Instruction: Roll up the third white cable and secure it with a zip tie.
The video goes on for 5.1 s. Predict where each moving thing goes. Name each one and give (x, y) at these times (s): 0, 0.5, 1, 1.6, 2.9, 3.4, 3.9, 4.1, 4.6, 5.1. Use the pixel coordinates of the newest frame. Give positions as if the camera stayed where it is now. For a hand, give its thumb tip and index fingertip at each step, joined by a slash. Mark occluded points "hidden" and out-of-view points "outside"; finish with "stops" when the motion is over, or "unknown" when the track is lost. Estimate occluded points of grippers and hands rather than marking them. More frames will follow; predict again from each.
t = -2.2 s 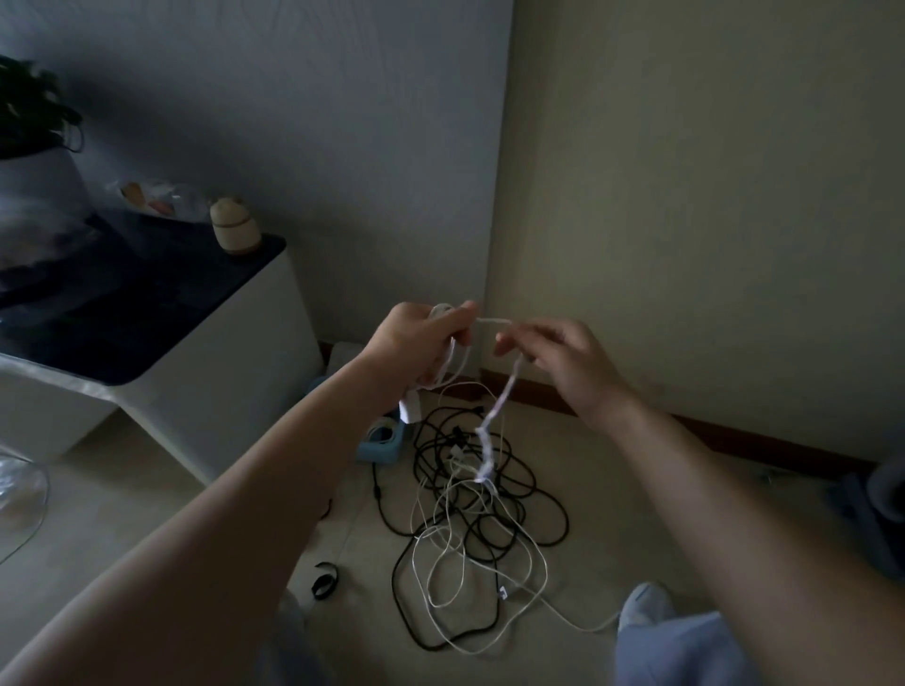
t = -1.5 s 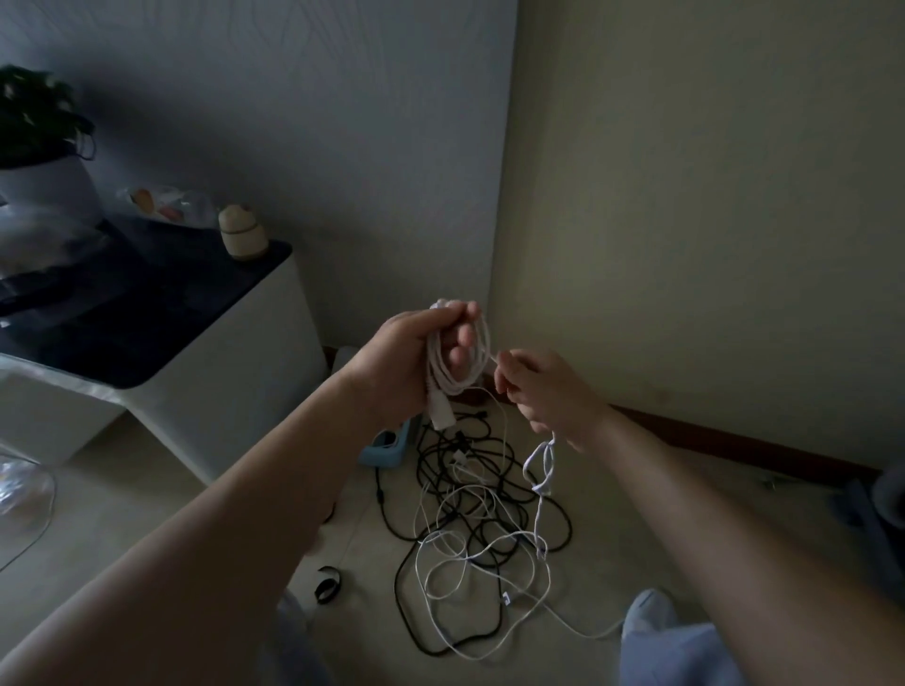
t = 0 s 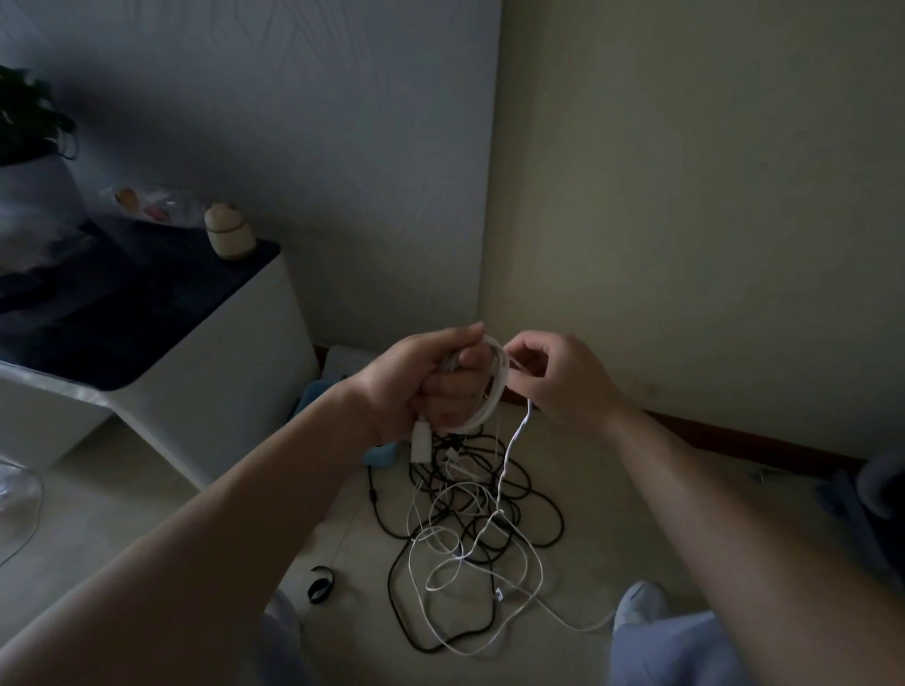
white cable with plug: (484, 389) (463, 374) (437, 383) (432, 400) (444, 433) (464, 411) (477, 361) (448, 344) (430, 329) (458, 333)
left hand: (483, 331)/(469, 365) (457, 314)/(445, 343) (434, 336)/(427, 365) (442, 343)/(426, 380) (471, 385)/(436, 417) (490, 373)/(482, 423) (515, 371)/(492, 399) (484, 340)/(478, 372) (432, 325)/(410, 365) (464, 337)/(448, 376)
right hand: (501, 374)/(501, 373) (531, 392)/(504, 362) (514, 390)/(517, 377) (471, 414)/(479, 404) (506, 383)/(496, 373) (524, 350)/(523, 329) (534, 338)/(543, 315) (536, 345)/(526, 322) (548, 319)/(548, 328) (497, 340)/(486, 360)

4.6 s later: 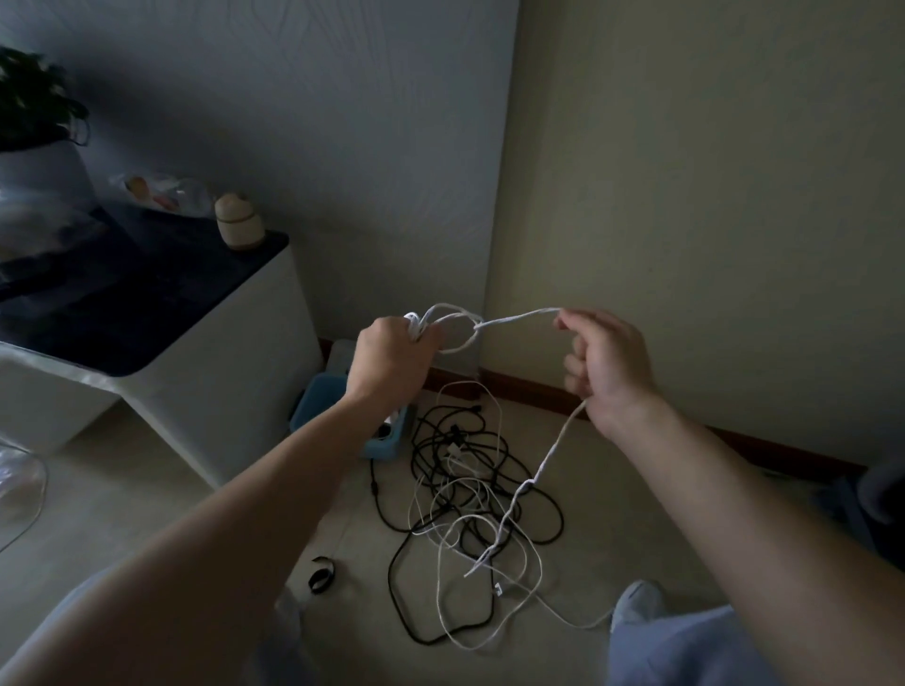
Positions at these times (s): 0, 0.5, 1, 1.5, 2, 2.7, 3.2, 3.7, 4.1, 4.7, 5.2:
white cable with plug: (441, 322) (469, 328) (460, 383) (464, 383) (471, 393) (463, 407) (454, 411) (466, 427) (473, 420) (484, 408) (475, 395)
left hand: (443, 319)/(420, 358) (475, 331)/(458, 370) (476, 309)/(482, 383) (463, 323)/(440, 365) (475, 340)/(456, 380) (482, 361)/(442, 387) (471, 366)/(439, 388) (479, 382)/(462, 404) (477, 388)/(474, 398) (472, 377)/(470, 394) (467, 365)/(471, 382)
right hand: (559, 316)/(559, 325) (507, 335)/(496, 355) (513, 335)/(500, 349) (504, 331)/(507, 352) (522, 333)/(526, 358) (513, 331)/(505, 347) (528, 332)/(523, 356) (486, 348)/(507, 373) (497, 346)/(496, 376) (502, 339)/(495, 363) (490, 349)/(492, 348)

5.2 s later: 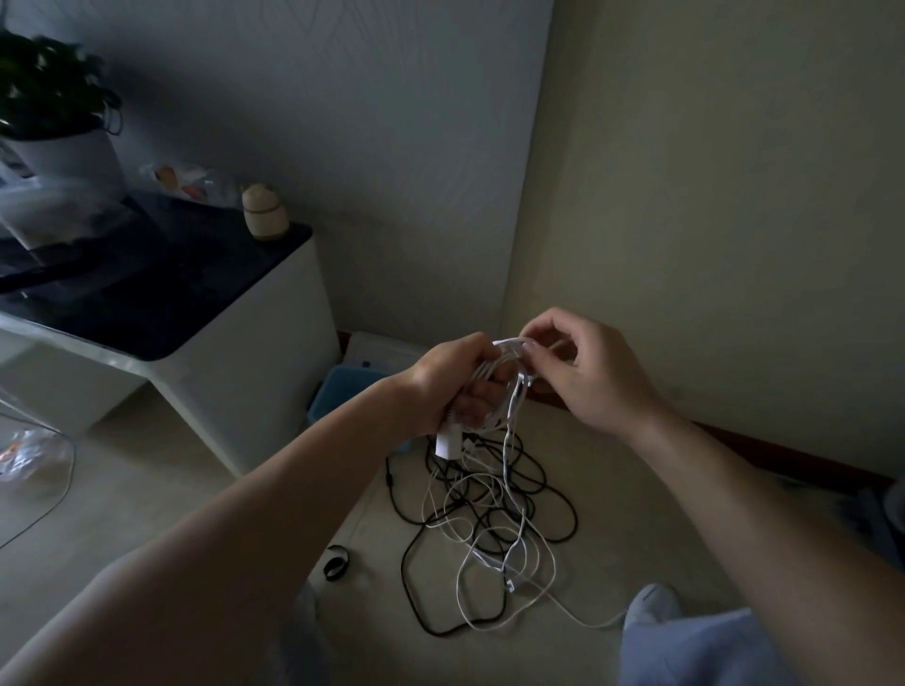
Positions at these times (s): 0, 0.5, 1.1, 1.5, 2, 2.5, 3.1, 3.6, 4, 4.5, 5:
white cable with plug: (502, 389) (488, 375) (494, 376) (499, 384) (503, 384) (515, 374) (541, 326) (561, 313) (557, 322) (581, 304) (517, 382)
left hand: (494, 359)/(499, 376) (493, 346)/(496, 360) (488, 345)/(482, 380) (494, 355)/(513, 399) (495, 345)/(511, 325) (484, 349)/(499, 344) (515, 387)/(509, 400) (513, 351)/(489, 395) (509, 387)/(495, 377) (481, 416)/(469, 439) (536, 319)/(527, 314)
right hand: (519, 344)/(522, 343) (524, 338)/(515, 345) (495, 376)/(503, 345) (502, 390)/(500, 364) (509, 358)/(528, 378) (534, 341)/(526, 364) (569, 313)/(559, 335) (586, 297)/(580, 316) (566, 310)/(567, 324) (597, 297)/(591, 312) (526, 352)/(530, 367)

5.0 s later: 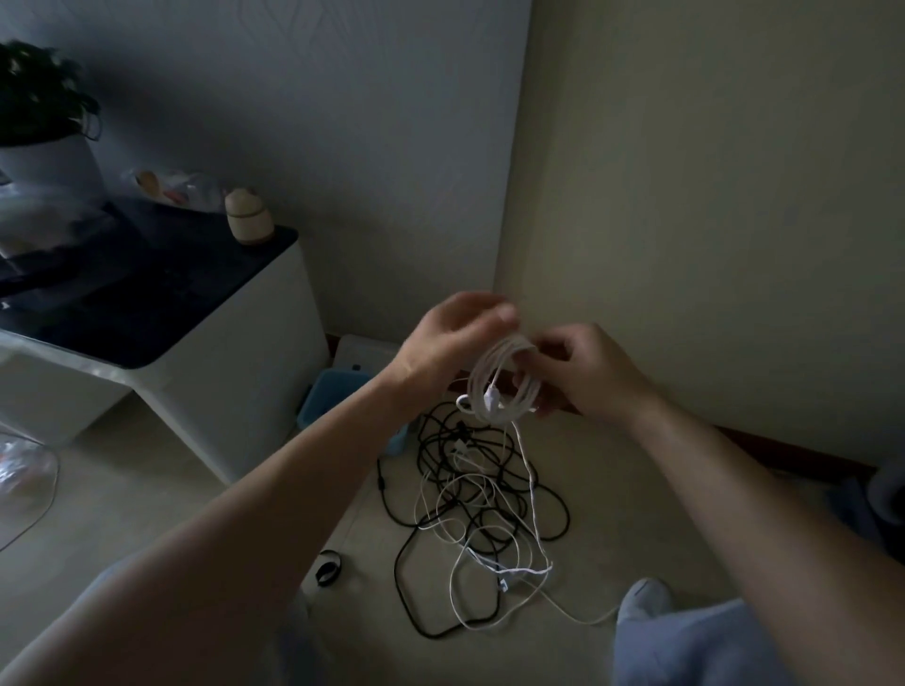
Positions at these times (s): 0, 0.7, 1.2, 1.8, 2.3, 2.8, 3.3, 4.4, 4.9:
white cable with plug: (501, 382) (472, 415) (472, 433) (434, 335) (393, 323) (374, 297) (499, 375) (400, 314) (399, 320)
left hand: (517, 319)/(509, 314) (509, 370)/(502, 396) (507, 388)/(506, 404) (403, 289)/(424, 309) (378, 270)/(394, 295) (402, 273)/(398, 301) (513, 374)/(504, 416) (370, 260)/(398, 291) (369, 264)/(394, 296)
right hand: (510, 352)/(513, 367) (489, 377)/(487, 385) (491, 394)/(501, 380) (500, 385)/(491, 400) (492, 394)/(491, 415) (492, 366)/(488, 393) (574, 303)/(569, 332) (476, 379)/(467, 399) (477, 369)/(479, 388)

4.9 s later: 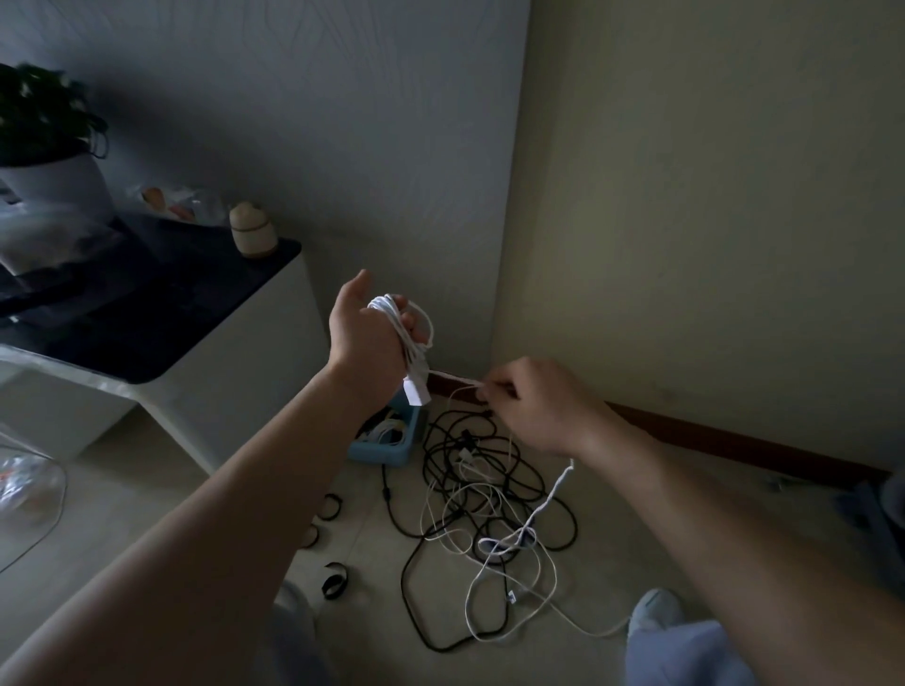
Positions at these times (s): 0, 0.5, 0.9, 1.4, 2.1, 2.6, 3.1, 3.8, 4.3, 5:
white cable with plug: (403, 332) (406, 332) (482, 364) (491, 380) (477, 375) (428, 322) (437, 327) (501, 376) (490, 364) (434, 327)
left hand: (372, 277)/(397, 308) (371, 274)/(406, 307) (496, 331)/(485, 377) (482, 339)/(494, 371) (478, 319)/(508, 340) (395, 271)/(422, 292) (439, 296)/(454, 314) (503, 331)/(529, 382) (474, 308)/(483, 334) (431, 287)/(445, 301)
right hand: (482, 380)/(484, 399) (500, 411)/(519, 438) (483, 345)/(484, 361) (506, 332)/(495, 358) (496, 353)/(488, 374) (489, 390)/(491, 417) (457, 405)/(452, 425) (519, 335)/(523, 356) (523, 361)/(529, 395) (493, 420)/(455, 421)

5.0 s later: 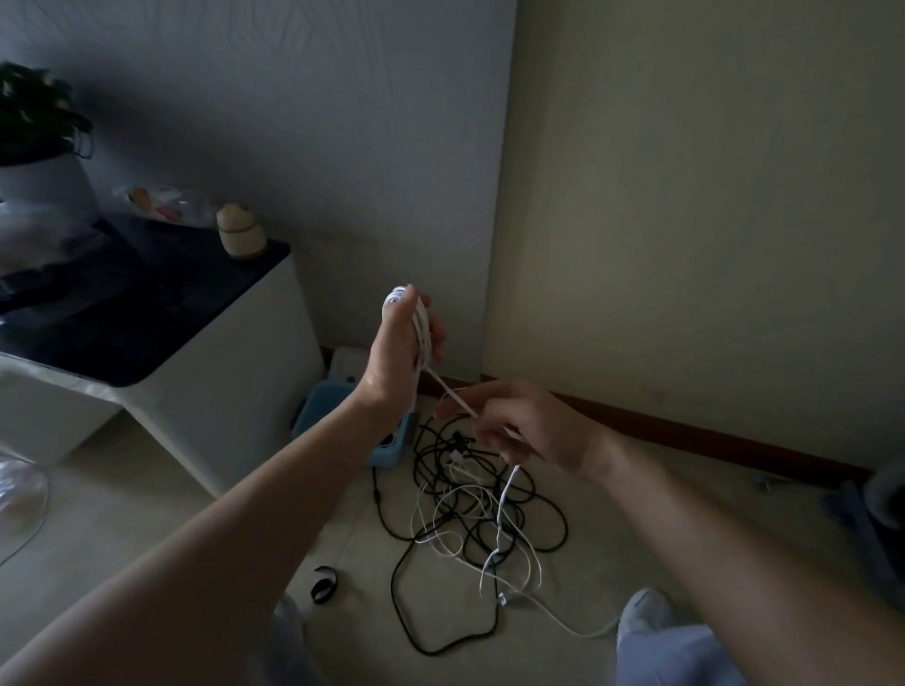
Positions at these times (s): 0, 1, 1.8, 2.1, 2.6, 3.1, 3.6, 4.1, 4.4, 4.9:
white cable with plug: (419, 330) (472, 366) (418, 324) (390, 319) (474, 334) (487, 367) (393, 309) (456, 315) (507, 348) (476, 348)
left hand: (415, 289)/(430, 303) (491, 365)/(460, 391) (381, 267)/(427, 296) (382, 276)/(404, 297) (483, 334)/(491, 370) (477, 312)/(480, 364) (355, 265)/(394, 280) (483, 319)/(481, 335) (519, 352)/(519, 380) (457, 299)/(471, 329)
right hand: (477, 423)/(440, 424) (540, 336)/(560, 352) (481, 387)/(495, 420) (448, 394)/(446, 424) (484, 348)/(494, 365) (516, 319)/(521, 347) (465, 383)/(463, 399) (474, 353)/(470, 356) (517, 329)/(531, 319) (515, 338)/(520, 367)

